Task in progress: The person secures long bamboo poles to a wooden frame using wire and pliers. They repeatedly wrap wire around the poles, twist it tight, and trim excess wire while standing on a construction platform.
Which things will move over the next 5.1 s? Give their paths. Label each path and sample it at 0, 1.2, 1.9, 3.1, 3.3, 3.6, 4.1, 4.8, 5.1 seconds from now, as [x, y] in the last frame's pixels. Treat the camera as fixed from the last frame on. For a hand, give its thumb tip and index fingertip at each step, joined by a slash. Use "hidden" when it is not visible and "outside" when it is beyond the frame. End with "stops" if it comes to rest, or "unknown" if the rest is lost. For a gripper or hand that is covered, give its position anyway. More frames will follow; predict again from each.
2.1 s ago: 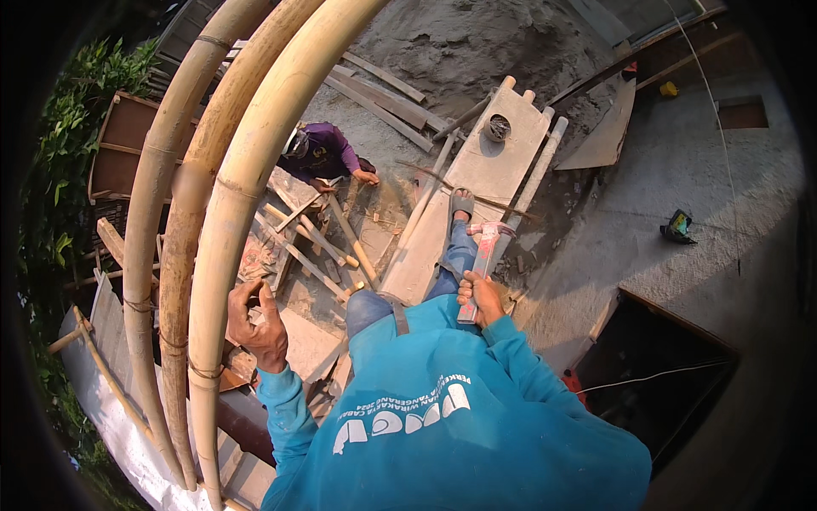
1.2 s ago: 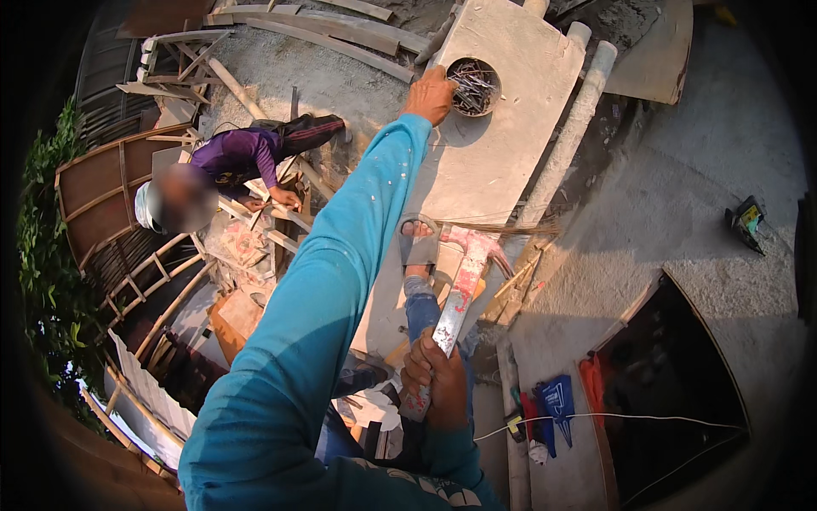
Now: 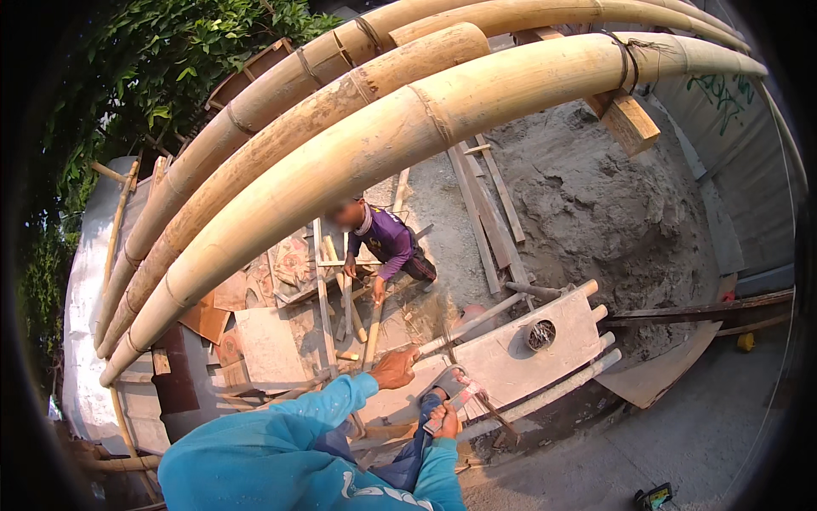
red claw hammer: [456, 401] [191, 382] [115, 277] [132, 279] [107, 263] [131, 267] [117, 278] [80, 273] [131, 282]
left hand: [410, 368]/[415, 357] [152, 295]/[155, 288] [147, 294]/[150, 292] [146, 292]/[150, 289] [145, 291]/[149, 287] [146, 287]/[152, 285] [148, 291]/[150, 284] [149, 289]/[149, 279] [150, 284]/[150, 275]
right hand: [446, 401]/[446, 407] [201, 423]/[217, 428] [128, 303]/[129, 292] [139, 287]/[144, 275] [124, 282]/[132, 273] [139, 277]/[147, 265] [125, 290]/[136, 281] [92, 292]/[104, 290] [133, 283]/[138, 270]

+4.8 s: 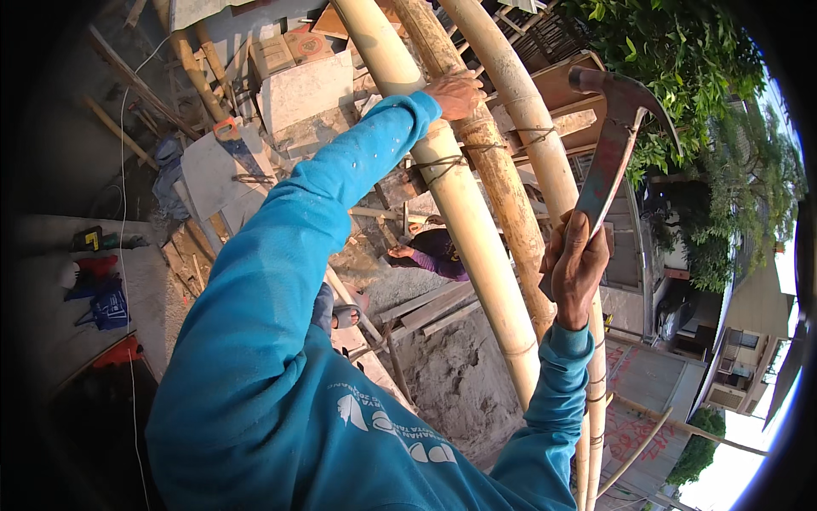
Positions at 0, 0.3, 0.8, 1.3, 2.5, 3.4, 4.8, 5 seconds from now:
red claw hammer: [608, 166] [530, 187] [563, 198] [639, 277] [524, 180] [518, 193] [553, 380] [549, 387]
left hand: [473, 103]/[483, 96] [480, 106]/[487, 98] [455, 86]/[444, 63] [402, 170]/[402, 173] [408, 169]/[406, 174] [414, 169]/[409, 176] [392, 202]/[382, 165] [391, 203]/[386, 170]
right hand: [578, 216]/[564, 231] [536, 229]/[544, 233] [547, 237]/[549, 240] [559, 240]/[561, 231] [539, 218]/[547, 215] [532, 230]/[545, 231] [530, 372]/[526, 365] [528, 373]/[518, 367]

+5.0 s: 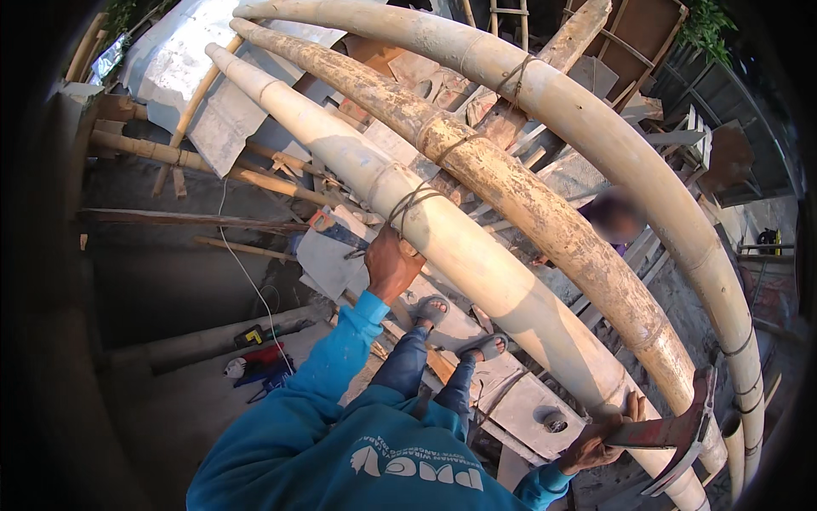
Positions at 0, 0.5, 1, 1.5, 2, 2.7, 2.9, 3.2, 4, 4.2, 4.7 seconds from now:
red claw hammer: [654, 433] [652, 437] [670, 405] [666, 387] [660, 356] [662, 351] [675, 343] [643, 306] [431, 37] [414, 41] [379, 83]
left hand: [426, 250]/[403, 221] [427, 250]/[409, 224] [435, 241]/[410, 223] [439, 232]/[413, 209] [439, 227]/[409, 202] [404, 370]/[399, 373] [403, 375]/[402, 379] [382, 348]/[383, 348] [313, 335]/[317, 337] [289, 309]/[291, 307] [266, 79]/[260, 64]
right hand: [623, 418]/[619, 405] [625, 407]/[636, 392] [631, 404]/[644, 386] [627, 397]/[636, 379] [624, 377]/[638, 370] [632, 373]/[648, 363] [642, 365]/[653, 354] [591, 319]/[606, 290] [411, 59]/[438, 62] [399, 67]/[426, 73] [350, 95]/[374, 102]

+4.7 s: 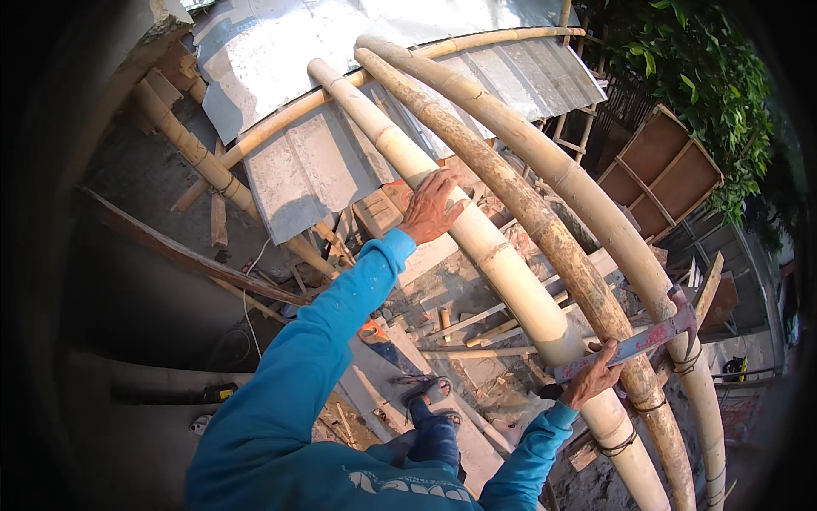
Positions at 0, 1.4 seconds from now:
red claw hammer: [638, 342] [581, 168]
left hand: [462, 205]/[460, 178] [434, 132]/[429, 117]
right hand: [615, 341]/[608, 338] [540, 176]/[549, 179]

